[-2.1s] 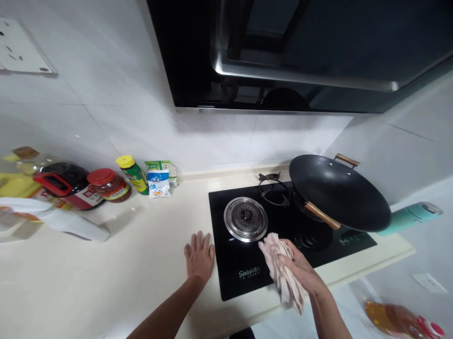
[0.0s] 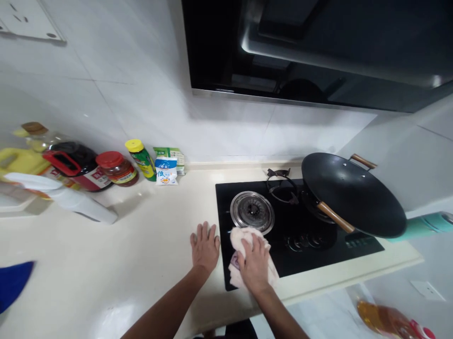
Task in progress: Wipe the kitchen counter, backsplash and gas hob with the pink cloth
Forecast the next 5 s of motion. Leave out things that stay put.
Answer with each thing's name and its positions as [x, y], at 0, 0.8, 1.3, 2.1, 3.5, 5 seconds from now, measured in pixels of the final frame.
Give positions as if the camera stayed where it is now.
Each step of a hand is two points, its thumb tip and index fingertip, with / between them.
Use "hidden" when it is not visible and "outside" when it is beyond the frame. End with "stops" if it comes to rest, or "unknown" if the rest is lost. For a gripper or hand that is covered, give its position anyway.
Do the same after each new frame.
pink cloth: [249, 254] [274, 266] [351, 322] [230, 298] [269, 255] [237, 207]
left hand: [215, 238]/[214, 226] [211, 236]/[212, 226] [212, 236]/[212, 225] [213, 238]/[213, 226] [189, 237]/[187, 225] [188, 240]/[185, 229]
right hand: [242, 250]/[243, 239] [270, 265]/[267, 252] [360, 308]/[358, 297] [222, 326]/[219, 304] [264, 248]/[263, 238] [232, 230]/[228, 232]

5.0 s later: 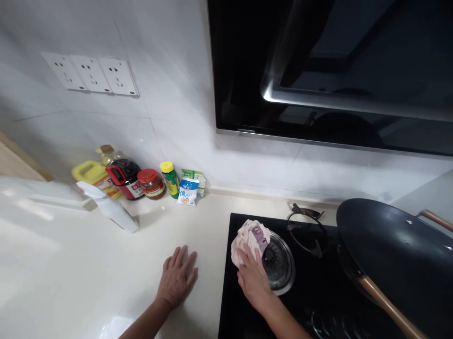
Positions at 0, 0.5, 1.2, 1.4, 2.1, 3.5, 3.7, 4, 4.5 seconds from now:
pink cloth: [251, 243] [250, 269] [255, 242] [254, 241] [282, 298] [293, 240] [299, 253] [311, 286] [304, 291]
right hand: [240, 272]/[236, 273] [247, 298]/[242, 286] [252, 227]/[254, 225] [253, 228]/[255, 225] [276, 307]/[271, 302] [264, 232]/[261, 236] [273, 235]/[269, 238] [286, 259]/[281, 255] [293, 276]/[295, 267]

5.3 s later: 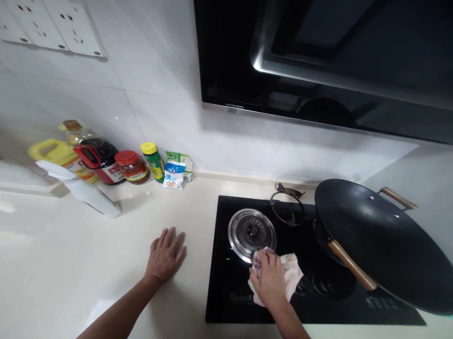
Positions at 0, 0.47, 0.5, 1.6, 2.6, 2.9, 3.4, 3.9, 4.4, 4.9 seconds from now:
pink cloth: [276, 275] [276, 257] [278, 251] [228, 293] [270, 286] [279, 260] [281, 250] [266, 229] [240, 230] [250, 279]
right hand: [254, 268]/[257, 251] [273, 237]/[278, 229] [275, 232]/[280, 225] [214, 298]/[214, 274] [267, 278]/[265, 266] [282, 246]/[281, 240] [282, 241]/[290, 236] [261, 215]/[263, 214] [217, 225]/[222, 230] [234, 273]/[237, 279]

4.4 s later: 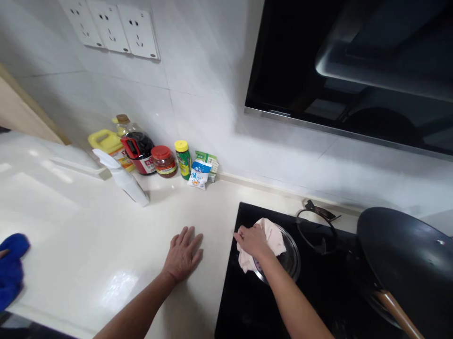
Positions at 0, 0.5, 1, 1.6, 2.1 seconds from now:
pink cloth: [260, 243] [267, 301] [256, 300] [247, 324] outside
right hand: [236, 232]/[240, 238] [250, 289]/[252, 297] [236, 286]/[244, 267] [224, 328]/[228, 303] outside

